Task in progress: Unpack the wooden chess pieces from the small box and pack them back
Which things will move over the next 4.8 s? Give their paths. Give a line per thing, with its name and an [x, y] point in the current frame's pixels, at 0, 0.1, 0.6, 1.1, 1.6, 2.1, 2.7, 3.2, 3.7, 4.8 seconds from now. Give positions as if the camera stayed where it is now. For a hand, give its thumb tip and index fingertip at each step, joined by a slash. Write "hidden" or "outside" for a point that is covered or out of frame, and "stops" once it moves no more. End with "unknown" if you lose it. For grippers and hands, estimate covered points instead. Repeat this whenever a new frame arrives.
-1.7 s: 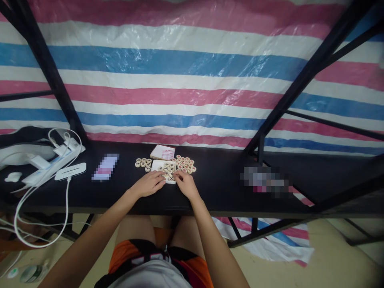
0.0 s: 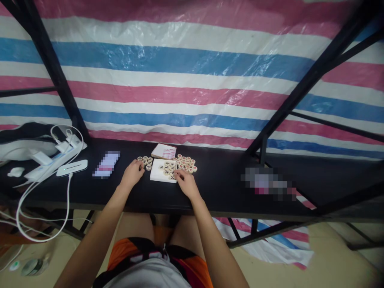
round wooden chess piece: hidden hidden [163, 172] [163, 172] [163, 172] [163, 171] [133, 160] [135, 164] [137, 164] hidden
left hand: [142, 169]/[144, 168] [143, 169]/[144, 169] [158, 175]/[160, 176] [163, 175]/[164, 171] [163, 177]/[163, 173] [163, 176]/[164, 172] [132, 166]/[135, 160] [133, 167]/[134, 165] [136, 168]/[136, 167] [148, 169]/[144, 157]

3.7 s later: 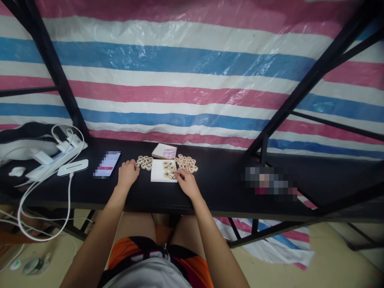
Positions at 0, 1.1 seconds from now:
left hand: [137, 168]/[136, 167] [149, 168]/[145, 156]

